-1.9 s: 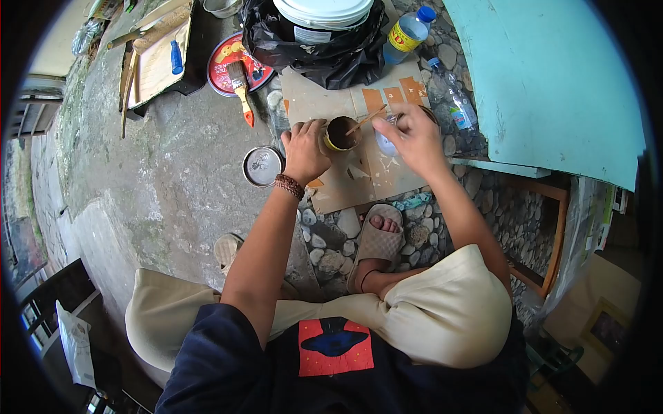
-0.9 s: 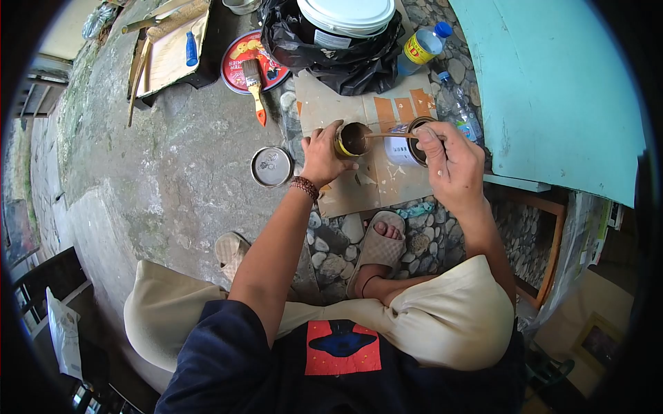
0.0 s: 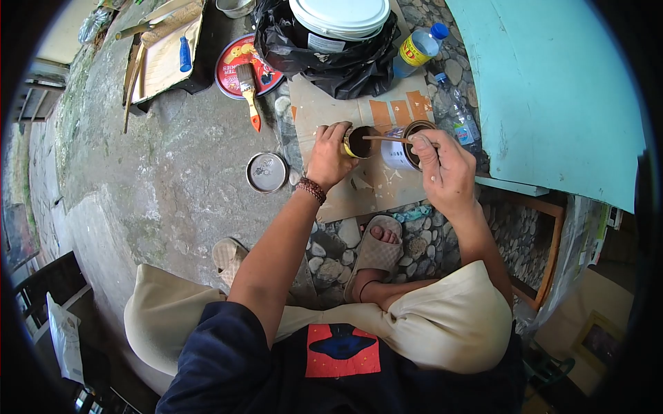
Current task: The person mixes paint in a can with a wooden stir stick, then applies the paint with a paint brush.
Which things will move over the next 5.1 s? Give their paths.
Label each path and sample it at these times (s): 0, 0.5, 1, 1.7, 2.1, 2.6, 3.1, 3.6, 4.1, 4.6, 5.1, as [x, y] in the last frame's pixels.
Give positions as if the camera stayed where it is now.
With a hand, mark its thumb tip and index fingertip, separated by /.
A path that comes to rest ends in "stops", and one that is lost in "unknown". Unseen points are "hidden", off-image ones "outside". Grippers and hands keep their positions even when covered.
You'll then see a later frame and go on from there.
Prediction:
small yellow paint can: [359, 143] [383, 128] [359, 132] [350, 135] [337, 119] [333, 109] stops
wooden stir stick: [395, 139] [434, 135] [449, 142] [436, 138] [427, 144] [424, 146] [426, 147] [432, 149] [436, 141] [436, 136] [447, 141]
round metal paint can lid: [267, 172] [267, 172] [267, 172] [267, 172] [267, 172] [267, 172] [269, 167] [266, 173] [267, 174] [344, 171] [417, 152]
left hand: [353, 160]/[350, 124] [375, 150]/[367, 112] [362, 151]/[347, 120] [355, 152]/[342, 121] [346, 136]/[328, 108] [344, 129]/[325, 100] [286, 159]/[271, 146] [282, 199]/[243, 162] [281, 194]/[241, 161] [362, 189]/[316, 150] [436, 129]/[403, 153]
right hand: [416, 140]/[419, 138] [486, 132]/[473, 134] [467, 142]/[463, 144] [444, 130]/[446, 132] [429, 136]/[426, 140] [428, 135]/[427, 141] [430, 135]/[431, 141] [441, 129]/[443, 133] [438, 128]/[439, 130] [444, 123]/[445, 126] [454, 126]/[450, 126]

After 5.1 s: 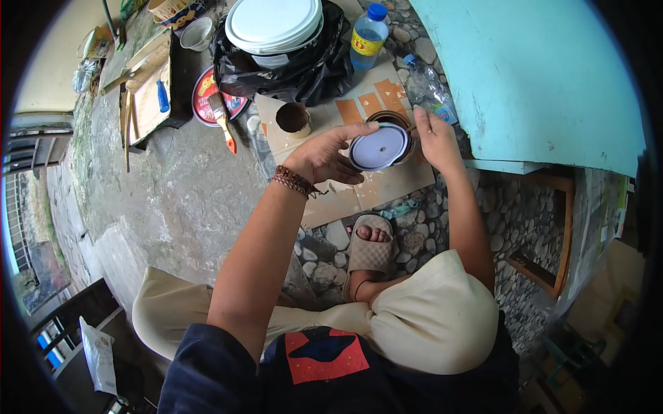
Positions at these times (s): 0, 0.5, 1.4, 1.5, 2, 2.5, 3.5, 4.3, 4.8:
wooden stir stick: [411, 128] [415, 125] [412, 125] [416, 122] [421, 125] [423, 124] [411, 131] [413, 156] [424, 167]
round metal paint can lid: [378, 147] [386, 143] [385, 140] [385, 140] [393, 139] [394, 135] [349, 168] [337, 176] [336, 172]
left hand: [375, 121]/[363, 150] [368, 123]/[357, 148] [363, 149]/[356, 157] [364, 148]/[360, 156] [368, 138]/[358, 142] [413, 161]/[414, 125] [372, 185]/[350, 154] [360, 189]/[336, 164] [359, 185]/[335, 159]
right hand: [415, 110]/[415, 111] [431, 139]/[433, 142] [422, 120]/[425, 121] [418, 115]/[421, 116] [424, 121]/[424, 120] [428, 120]/[426, 120] [428, 125]/[433, 128] [431, 173]/[432, 165] [458, 191]/[458, 176]

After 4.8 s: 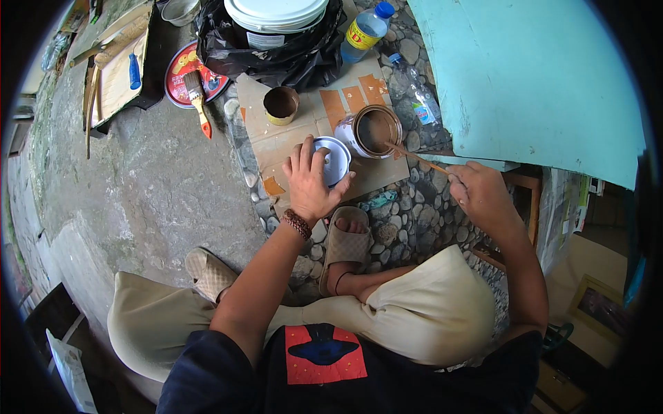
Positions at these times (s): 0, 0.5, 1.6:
wooden stir stick: [423, 160] [410, 154] [423, 162]
right hand: [453, 184]/[452, 170] [431, 167]/[435, 167] [453, 185]/[447, 172]

